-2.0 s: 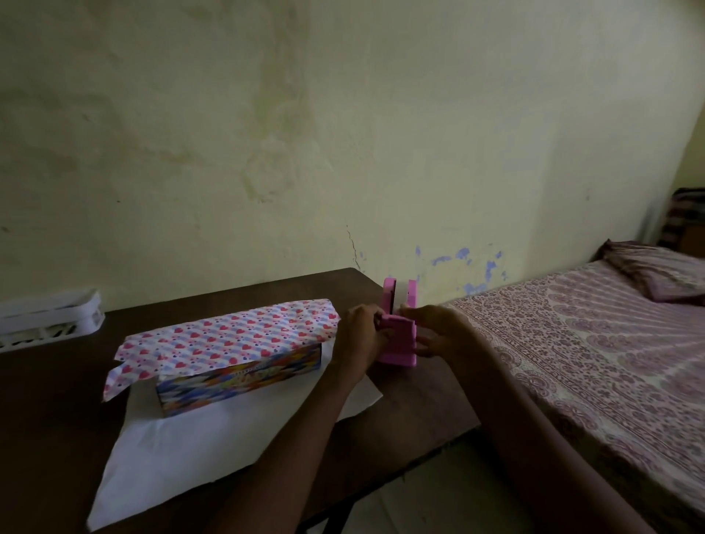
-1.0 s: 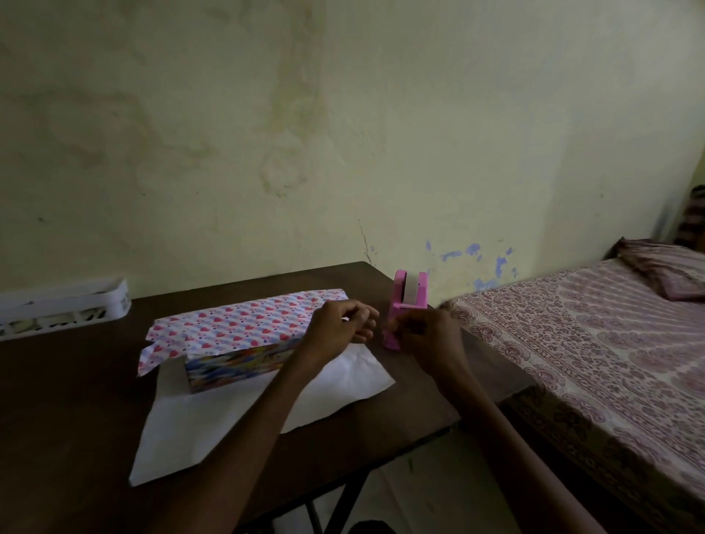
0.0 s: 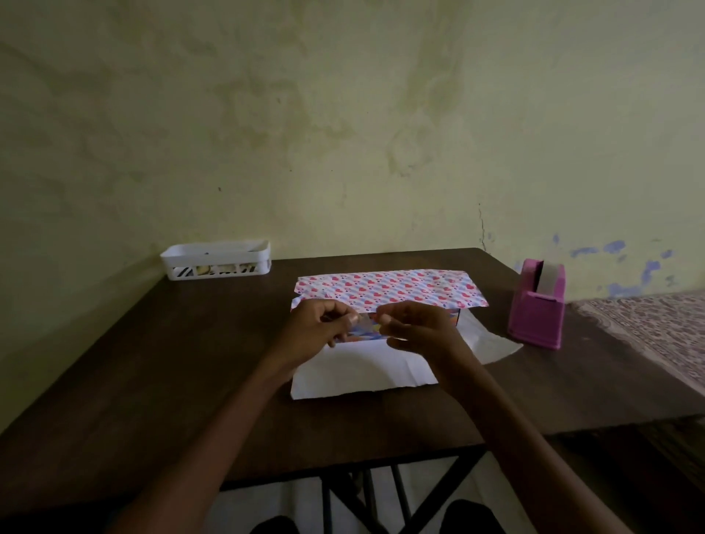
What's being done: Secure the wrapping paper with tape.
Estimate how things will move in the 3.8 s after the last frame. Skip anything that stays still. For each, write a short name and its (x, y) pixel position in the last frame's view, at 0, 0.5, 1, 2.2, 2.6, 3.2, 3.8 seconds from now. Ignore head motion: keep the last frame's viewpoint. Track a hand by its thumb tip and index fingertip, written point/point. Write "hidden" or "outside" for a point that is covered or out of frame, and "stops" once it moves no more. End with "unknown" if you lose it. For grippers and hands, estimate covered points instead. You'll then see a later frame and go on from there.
strip of clear tape: (368, 319) (361, 318) (369, 299) (349, 314) (349, 310) (352, 315) hidden
left hand: (352, 318)/(358, 317) (350, 315)/(355, 312) (360, 298)/(354, 298) (341, 317)/(340, 307) (346, 303)/(339, 310) (347, 315)/(341, 310) (344, 313)/(347, 305)
right hand: (385, 321)/(379, 315) (368, 326)/(374, 315) (378, 298)/(384, 299) (356, 310)/(375, 304) (350, 309)/(373, 305) (355, 311)/(379, 305) (359, 321)/(386, 303)

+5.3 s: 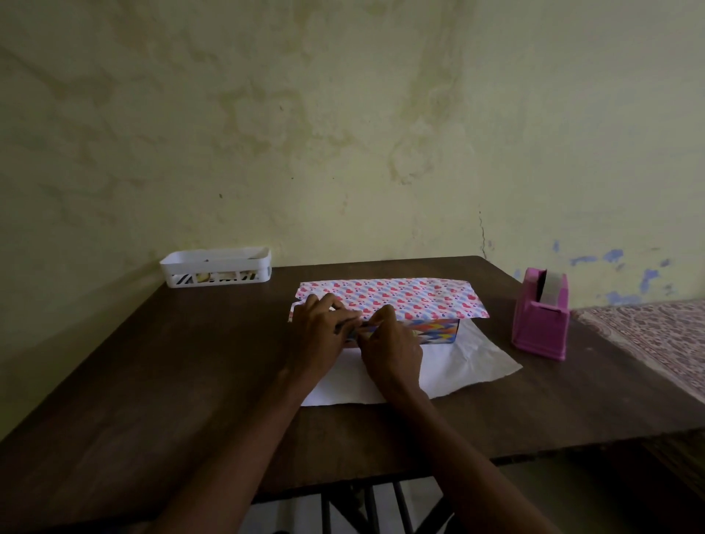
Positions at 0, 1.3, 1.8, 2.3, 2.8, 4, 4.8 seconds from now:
heart-patterned wrapping paper: (390, 297) (390, 296) (393, 297) (394, 296) (402, 301) (399, 315) (405, 333)
left hand: (355, 322)/(353, 314) (331, 295)/(336, 296) (338, 306)/(344, 306) (336, 316)/(335, 299) (362, 313)/(347, 242) (377, 321)/(376, 266) (389, 363)/(381, 310)
right hand: (359, 328)/(377, 314) (397, 303)/(392, 301) (404, 313)/(400, 307) (405, 336)/(404, 323) (412, 362)/(410, 344) (409, 313)/(404, 259) (415, 354)/(402, 304)

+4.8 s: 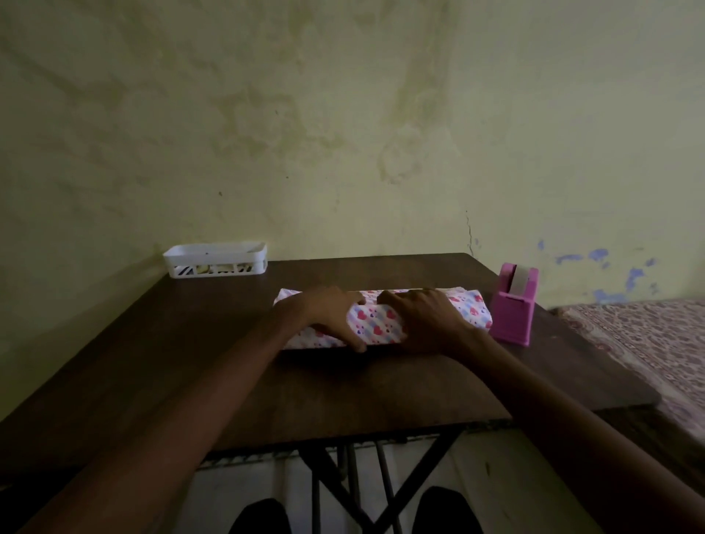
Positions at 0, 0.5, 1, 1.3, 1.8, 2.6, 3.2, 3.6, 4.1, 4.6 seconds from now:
heart-patterned wrapping paper: (380, 318) (374, 321) (374, 315) (376, 316) (377, 305) (380, 293) (373, 319) stops
left hand: (363, 343)/(361, 298) (357, 306)/(352, 287) (348, 286)/(343, 279) (347, 281)/(338, 282) (353, 265)/(341, 263) (350, 289)/(353, 243) (351, 349)/(355, 302) (355, 315)/(346, 306) stops
right hand: (388, 337)/(378, 292) (380, 310)/(375, 304) (374, 301)/(379, 281) (373, 298)/(381, 277) (375, 299)/(391, 260) (395, 292)/(397, 253) (386, 342)/(387, 310) (404, 308)/(395, 304) (415, 314)/(417, 307) (420, 305)/(423, 301)

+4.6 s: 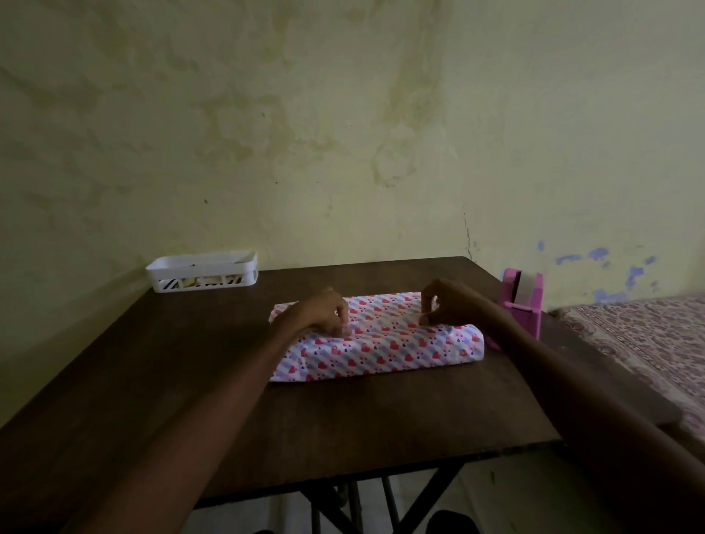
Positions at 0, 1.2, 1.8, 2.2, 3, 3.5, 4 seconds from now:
left hand: (348, 329)/(344, 327) (344, 327)/(330, 326) (342, 325)/(327, 321) (341, 328)/(326, 326) (282, 382)/(267, 331) (262, 343)/(256, 309) (375, 321)/(378, 317)
right hand: (421, 318)/(424, 313) (415, 319)/(418, 309) (418, 320)/(409, 304) (370, 323)/(363, 322) (377, 325)/(367, 322) (377, 326)/(367, 323) (403, 324)/(382, 314)

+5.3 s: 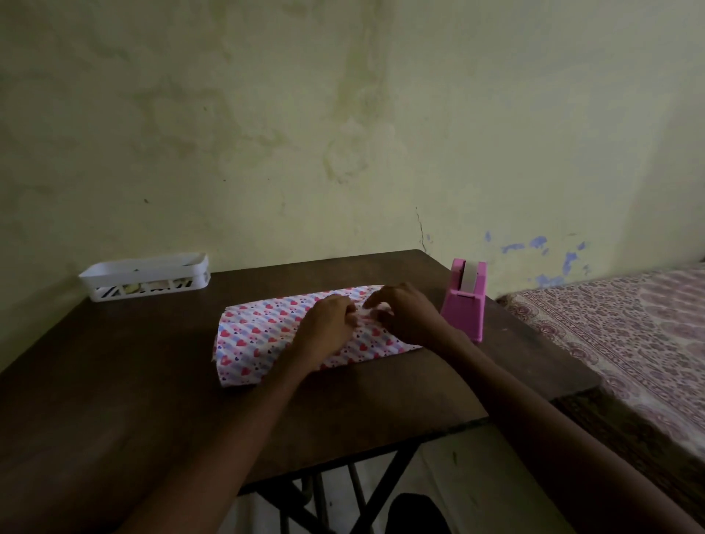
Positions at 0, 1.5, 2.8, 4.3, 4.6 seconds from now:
left hand: (353, 314)/(354, 306) (310, 324)/(299, 317) (314, 313)/(299, 313) (343, 314)/(352, 310) (366, 330)/(358, 305)
right hand: (374, 312)/(364, 303) (360, 312)/(351, 303) (361, 308)/(359, 308) (366, 310)/(357, 310) (412, 294)/(407, 293)

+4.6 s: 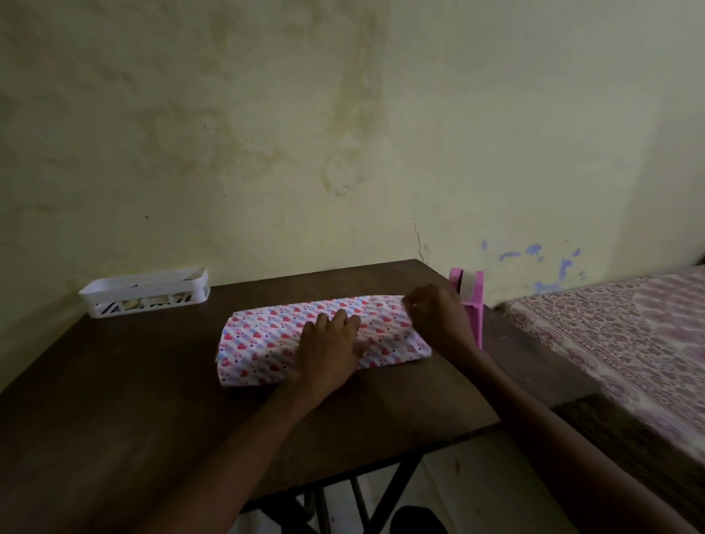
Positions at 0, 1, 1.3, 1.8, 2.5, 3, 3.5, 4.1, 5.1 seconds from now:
left hand: (366, 341)/(358, 316) (369, 341)/(355, 327) (368, 342)/(354, 327) (368, 342)/(354, 326) (367, 343)/(354, 326) (368, 342)/(354, 326) (367, 344)/(354, 327) (368, 343)/(354, 326) (340, 318)/(340, 310)
right hand: (411, 304)/(406, 303) (459, 307)/(463, 310) (460, 304)/(458, 304) (473, 290)/(467, 293) (466, 308)/(469, 296) (468, 300)/(465, 303) (467, 303)/(463, 309) (459, 319)/(462, 315) (417, 319)/(413, 317)

